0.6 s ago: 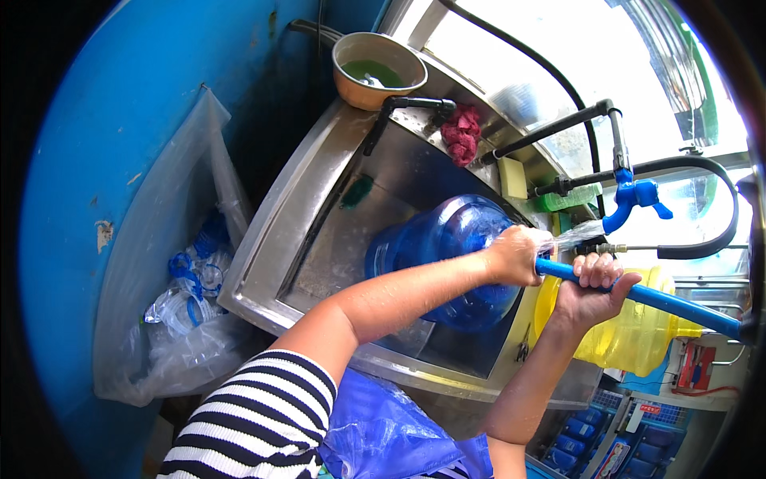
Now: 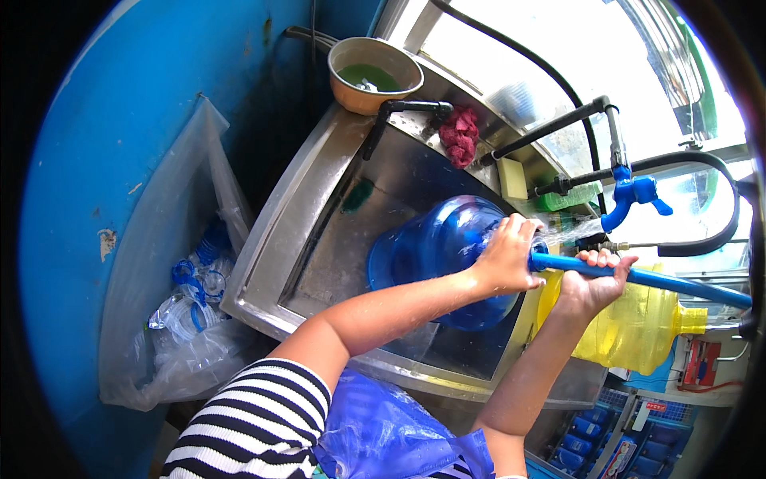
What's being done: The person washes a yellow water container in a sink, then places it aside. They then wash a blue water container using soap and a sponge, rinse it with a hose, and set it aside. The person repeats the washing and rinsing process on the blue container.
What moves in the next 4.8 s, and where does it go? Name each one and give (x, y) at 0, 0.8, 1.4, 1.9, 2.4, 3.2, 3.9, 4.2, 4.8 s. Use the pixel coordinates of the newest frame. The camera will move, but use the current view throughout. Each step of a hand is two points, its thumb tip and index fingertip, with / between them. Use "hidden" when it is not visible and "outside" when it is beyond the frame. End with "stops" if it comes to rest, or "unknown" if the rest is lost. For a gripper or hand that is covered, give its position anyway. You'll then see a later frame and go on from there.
blue water jug: (443, 261) (446, 259) (440, 264) (448, 267) (442, 262) (454, 267) (459, 264) (453, 259) (446, 260)
blue pipe brush with orange head: (574, 266) (576, 272) (575, 263) (572, 266) (574, 275) (572, 317) (591, 324) (599, 320) (626, 322)
left hand: (536, 274)/(540, 231) (534, 279)/(540, 240) (524, 300)/(522, 252) (525, 289)/(538, 263) (529, 291)/(530, 240) (521, 284)/(534, 262) (523, 278)/(535, 257) (521, 266)/(537, 235) (522, 263)/(533, 229)
right hand: (639, 256)/(612, 269) (641, 278)/(612, 275) (647, 268)/(613, 261) (636, 282)/(595, 270) (634, 286)/(605, 271) (600, 310)/(571, 319) (619, 321)/(592, 328) (625, 319)/(599, 325) (648, 313)/(617, 317)

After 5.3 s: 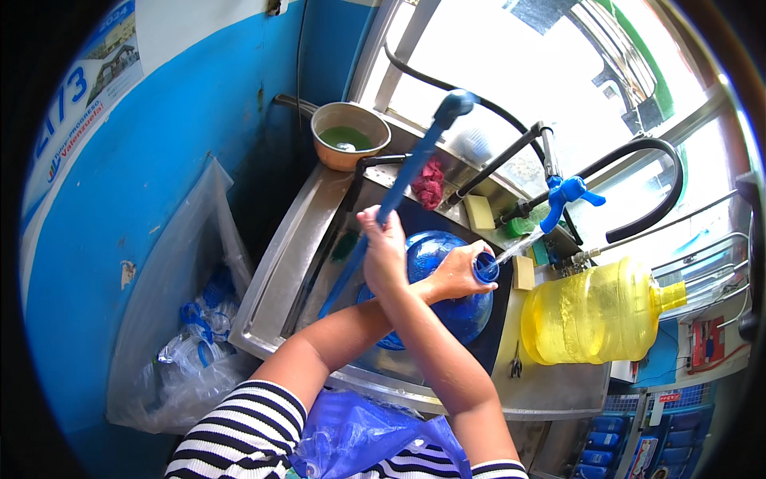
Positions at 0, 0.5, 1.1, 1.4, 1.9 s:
blue water jug: (431, 287) (423, 304) (457, 296) (469, 317) (453, 289)
blue pipe brush with orange head: (381, 218) (348, 225) stops
left hand: (490, 282)/(486, 255) (465, 312)/(468, 280) (354, 202)/(382, 215) (394, 266)/(406, 274) (400, 262)/(395, 263)
right hand: (368, 205)/(370, 200) (517, 253)/(506, 243) (530, 349)/(519, 337) (561, 340)/(561, 323) (523, 294)/(533, 289)

